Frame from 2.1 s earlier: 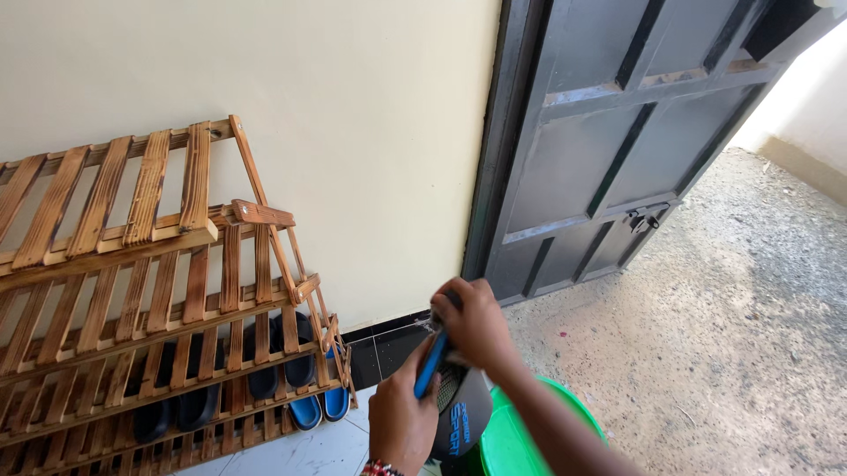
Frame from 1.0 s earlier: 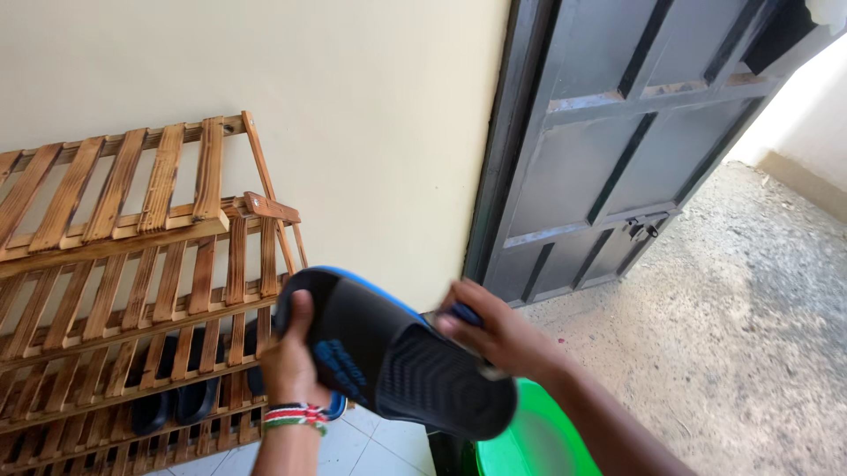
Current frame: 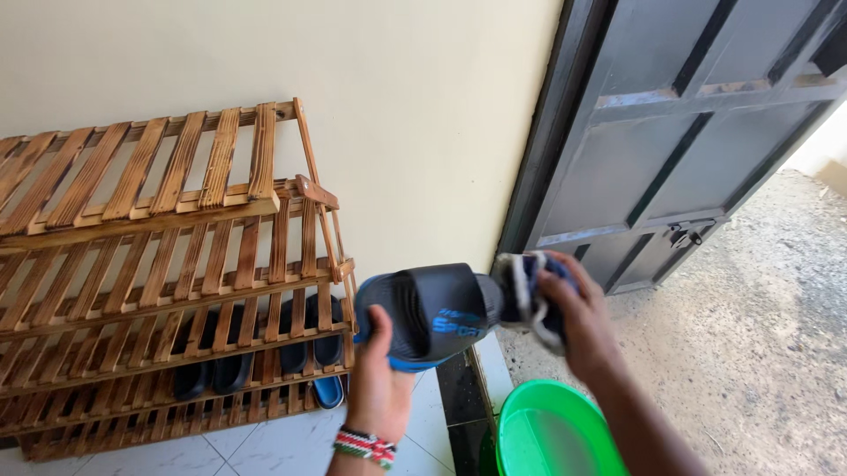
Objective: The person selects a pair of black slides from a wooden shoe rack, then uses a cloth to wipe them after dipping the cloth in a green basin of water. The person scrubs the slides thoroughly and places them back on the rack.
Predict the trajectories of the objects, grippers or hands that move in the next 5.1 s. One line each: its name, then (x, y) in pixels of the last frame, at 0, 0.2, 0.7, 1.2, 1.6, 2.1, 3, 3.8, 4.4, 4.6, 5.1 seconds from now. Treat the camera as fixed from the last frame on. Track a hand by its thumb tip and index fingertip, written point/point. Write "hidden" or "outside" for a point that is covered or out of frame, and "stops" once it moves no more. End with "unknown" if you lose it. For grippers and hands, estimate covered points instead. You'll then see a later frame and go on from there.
black slide with blue trim: (426, 315) (423, 308) (464, 324) (461, 340) (488, 344) (434, 335) (466, 352) (434, 301) (419, 298) (419, 319) (430, 318)
navy cloth with white edging: (540, 299) (475, 277) (435, 330) (527, 358) (563, 347) (470, 348) (481, 344) (468, 335) (447, 352) (440, 378) (483, 334)
left hand: (374, 308)/(404, 295) (421, 316)/(440, 308) (395, 311)/(434, 311) (476, 401)/(424, 299) (477, 423)/(453, 325) (399, 337)/(448, 333) (450, 336)/(474, 334) (420, 302)/(428, 298) (405, 305)/(434, 304) (388, 298)/(424, 303) (397, 289)/(446, 291)
right hand: (537, 288)/(529, 268) (449, 332)/(444, 292) (425, 374)/(430, 321) (509, 307)/(498, 296) (551, 279)/(545, 287) (493, 342)/(477, 321) (471, 294)/(462, 279) (469, 288)/(465, 310) (428, 335)/(439, 332) (424, 390)/(434, 349) (476, 304)/(474, 295)

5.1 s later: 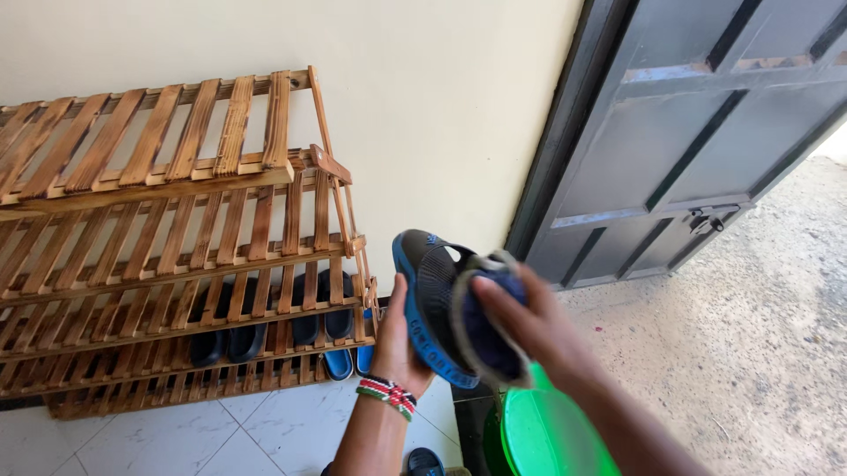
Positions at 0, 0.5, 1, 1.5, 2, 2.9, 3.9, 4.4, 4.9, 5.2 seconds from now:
black slide with blue trim: (434, 304) (407, 308) (436, 338) (456, 345) (448, 378) (448, 373) (464, 383) (474, 376) (450, 387) (436, 378)
navy cloth with white edging: (490, 321) (457, 360) (471, 366) (506, 319) (533, 291) (515, 292) (502, 294) (514, 255) (541, 301) (508, 332)
left hand: (401, 274)/(452, 277) (394, 304)/(416, 309) (431, 338)/(446, 343) (451, 362)/(452, 351) (442, 404)/(417, 336) (435, 393)/(415, 371) (459, 387)/(436, 378) (462, 385)/(457, 375) (440, 379)/(436, 391) (426, 377)/(411, 391)
right hand: (483, 291)/(481, 281) (451, 408)/(449, 371) (474, 350)/(478, 336) (510, 327)/(509, 314) (520, 302)/(526, 280) (520, 257)/(513, 262) (493, 302)/(494, 289) (515, 272)/(514, 257) (552, 291)/(533, 288) (504, 322)/(492, 291)

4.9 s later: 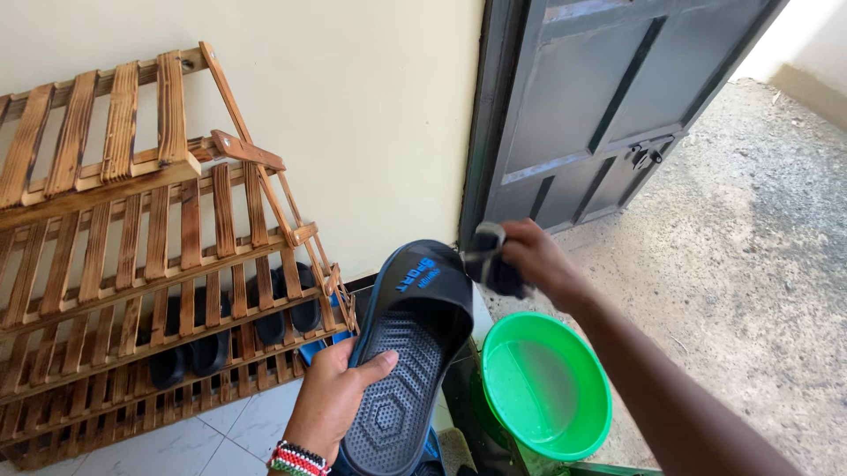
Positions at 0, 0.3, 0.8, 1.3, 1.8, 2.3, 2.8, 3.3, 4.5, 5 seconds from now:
black slide with blue trim: (408, 354) (398, 349) (406, 323) (402, 293) (371, 288) (346, 290) (383, 271) (362, 272) (402, 274) (417, 314)
navy cloth with white edging: (492, 260) (462, 295) (442, 297) (424, 300) (395, 282) (423, 279) (393, 291) (394, 294) (393, 306) (487, 270)
left hand: (397, 348)/(396, 360) (388, 348)/(375, 364) (412, 362)/(408, 338) (411, 349)/(397, 319) (340, 291)/(367, 290) (320, 291)/(322, 288) (376, 281)/(376, 272) (347, 279)/(333, 278) (369, 287)/(391, 291) (402, 321)/(397, 302)
right hand: (501, 249)/(485, 249) (456, 285)/(443, 257) (418, 313)/(413, 309) (418, 337)/(407, 302) (392, 323)/(370, 294) (444, 303)/(425, 291) (390, 300)/(388, 261) (399, 313)/(378, 285) (400, 336)/(383, 287) (512, 239)/(483, 225)

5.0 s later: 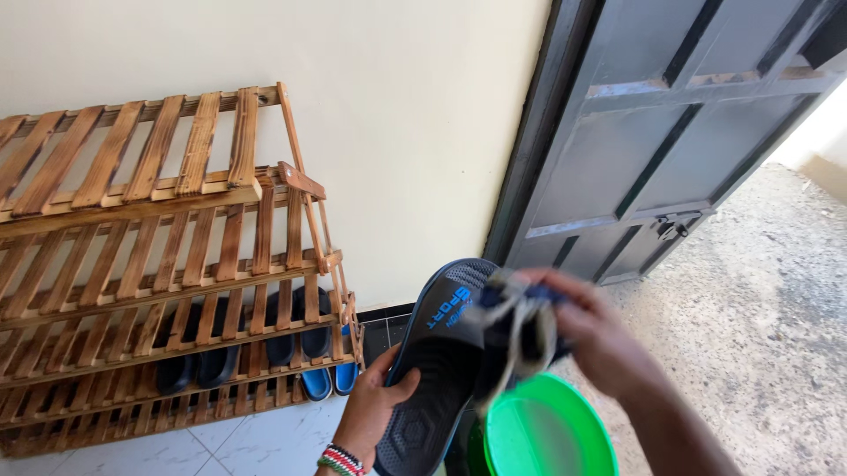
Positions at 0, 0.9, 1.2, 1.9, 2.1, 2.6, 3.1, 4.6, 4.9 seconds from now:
black slide with blue trim: (434, 364) (422, 338) (442, 331) (453, 318) (476, 256) (458, 380) (437, 385) (384, 393) (454, 343)
navy cloth with white edging: (516, 331) (543, 323) (490, 292) (463, 291) (476, 298) (515, 330) (478, 288) (532, 395) (534, 379)
left hand: (419, 370)/(414, 348) (404, 354)/(386, 313) (424, 354)/(415, 325) (439, 347)/(435, 313) (446, 342)/(437, 335) (437, 415)/(421, 365) (421, 383)/(412, 357) (381, 399)/(375, 398) (474, 330)/(476, 309)
right hand: (544, 302)/(514, 283) (537, 312)/(526, 311) (502, 288)/(487, 265) (470, 266)/(463, 263) (443, 305)/(466, 264) (518, 289)/(508, 294) (465, 279)/(458, 273) (540, 388)/(541, 391) (529, 394)/(534, 395)

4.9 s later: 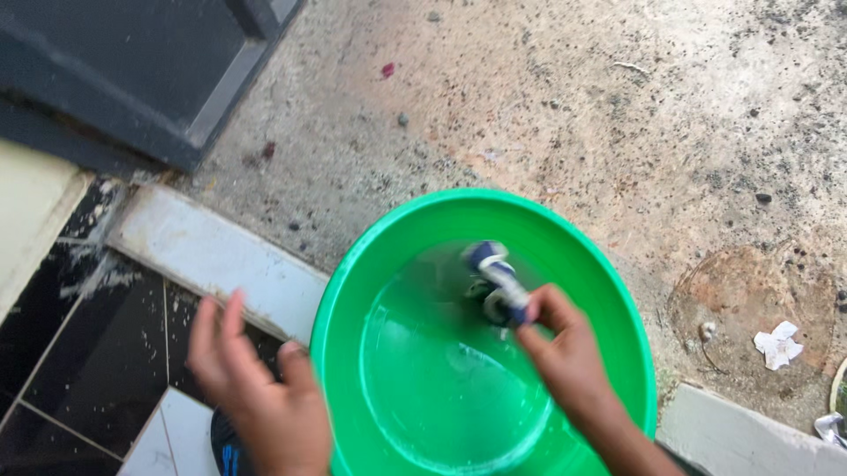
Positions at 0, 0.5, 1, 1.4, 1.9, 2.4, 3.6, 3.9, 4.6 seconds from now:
navy cloth with white edging: (498, 284) (456, 292) (473, 281) (472, 314) (510, 276) (482, 283) (501, 289) (489, 308) (516, 297)
left hand: (292, 351)/(240, 308) (425, 310)/(396, 305) (494, 316)/(507, 319) (469, 270)/(481, 301) (472, 262)/(462, 258) (461, 317)/(457, 313) (436, 268)/(433, 268) (429, 258)/(428, 264) (468, 310)/(515, 341)
right hand: (513, 330)/(524, 323) (564, 278)/(547, 273) (496, 290)/(522, 282) (451, 341)/(463, 349) (555, 286)/(560, 280) (493, 344)/(493, 325) (533, 310)/(543, 306) (488, 243)/(495, 247) (475, 336)/(482, 335)

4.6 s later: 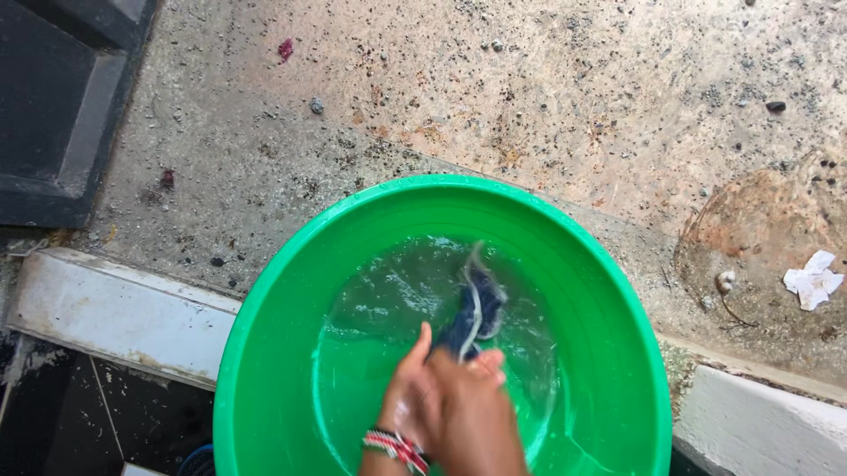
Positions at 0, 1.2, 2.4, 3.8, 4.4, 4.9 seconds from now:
navy cloth with white edging: (474, 311) (376, 333) (414, 352) (555, 389) (498, 363) (489, 338)
left hand: (423, 333)/(486, 361) (382, 259)/(398, 291) (395, 300)/(417, 318) (534, 365)/(539, 313) (510, 346)/(532, 360) (483, 352)/(469, 355)
right hand: (420, 382)/(433, 374) (350, 360)/(367, 385) (415, 283)/(433, 312) (663, 420)/(634, 368) (437, 267)/(422, 275) (458, 257)/(467, 294)

